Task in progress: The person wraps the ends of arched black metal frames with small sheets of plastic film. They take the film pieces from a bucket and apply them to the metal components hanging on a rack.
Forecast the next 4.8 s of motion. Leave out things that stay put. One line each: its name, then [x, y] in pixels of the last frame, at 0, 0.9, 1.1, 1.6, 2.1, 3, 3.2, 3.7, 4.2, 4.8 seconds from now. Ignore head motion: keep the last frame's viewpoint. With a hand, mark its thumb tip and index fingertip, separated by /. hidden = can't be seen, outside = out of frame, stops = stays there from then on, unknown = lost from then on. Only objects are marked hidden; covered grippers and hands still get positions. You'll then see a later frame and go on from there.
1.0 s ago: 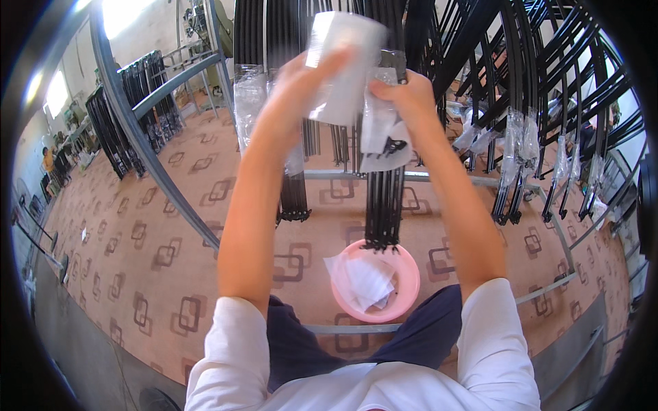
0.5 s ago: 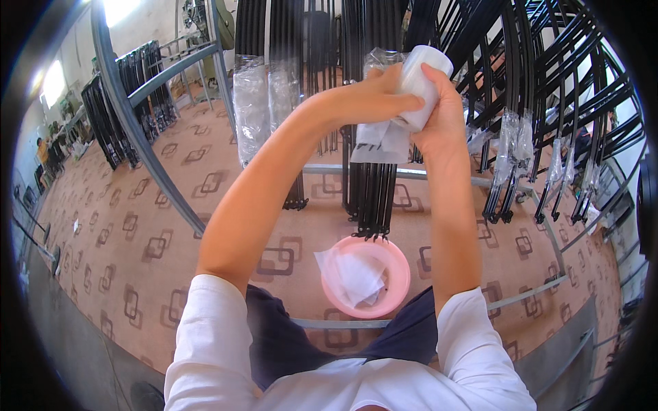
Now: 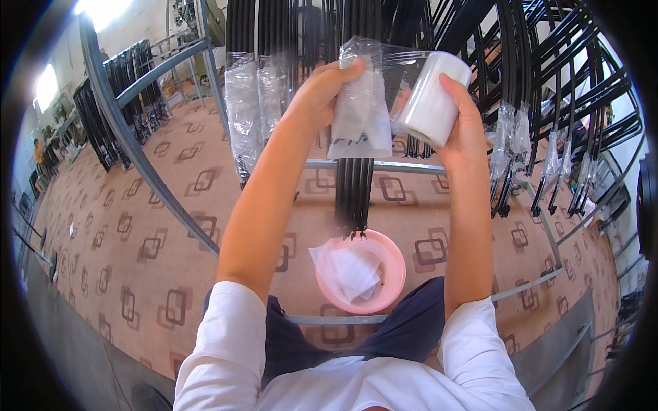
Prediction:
roll of clear stretch film: [433, 99] [362, 111] [350, 114] [344, 111] [396, 124] [425, 156] [423, 145] [369, 146] [292, 152] [371, 162]
bundle of black metal frames with plastic sheet: [360, 113] [383, 112] [391, 112] [386, 114] [379, 84] [363, 129] [368, 126] [341, 119] [340, 116] [348, 96]
left hand: [357, 61]/[363, 71] [381, 67]/[377, 64] [384, 68]/[364, 67] [369, 77]/[358, 87] [435, 85]/[408, 105] [364, 105]/[376, 120] [359, 101]/[377, 120] [343, 110]/[325, 125] [314, 135]/[313, 133] [410, 173]/[362, 136]
right hand: [441, 77]/[425, 78] [379, 80]/[362, 76] [380, 82]/[366, 74] [387, 99]/[376, 98] [405, 107]/[396, 99] [443, 143]/[419, 128] [415, 136]/[412, 126] [349, 110]/[325, 112] [358, 120]/[335, 120] [394, 169]/[389, 137]

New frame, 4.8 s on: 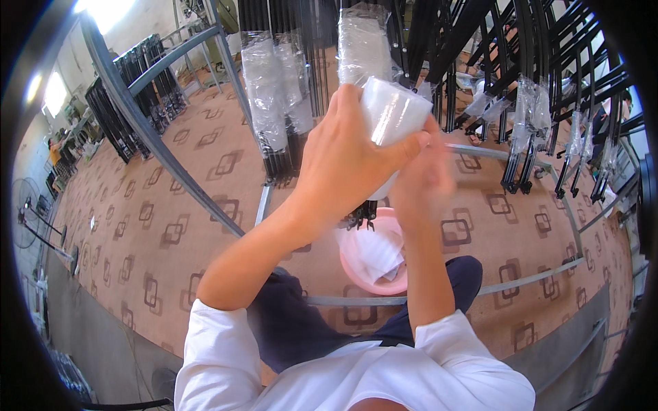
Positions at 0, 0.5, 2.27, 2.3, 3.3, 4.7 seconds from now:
roll of clear stretch film: [391, 128] [418, 140] [297, 108] [300, 106] [422, 232] [345, 173]
bundle of black metal frames with plastic sheet: [363, 62] [363, 62] [369, 65] [371, 66] [395, 69] [367, 66]
left hand: [432, 138]/[381, 103] [372, 100]/[385, 110] [290, 102]/[305, 104] [287, 104]/[305, 102] [396, 263]/[429, 195] [367, 210]/[361, 149]
right hand: [415, 137]/[409, 106] [425, 154]/[410, 118] [336, 121]/[350, 100] [339, 122]/[349, 102] [424, 55]/[354, 50] [369, 23]/[381, 19]

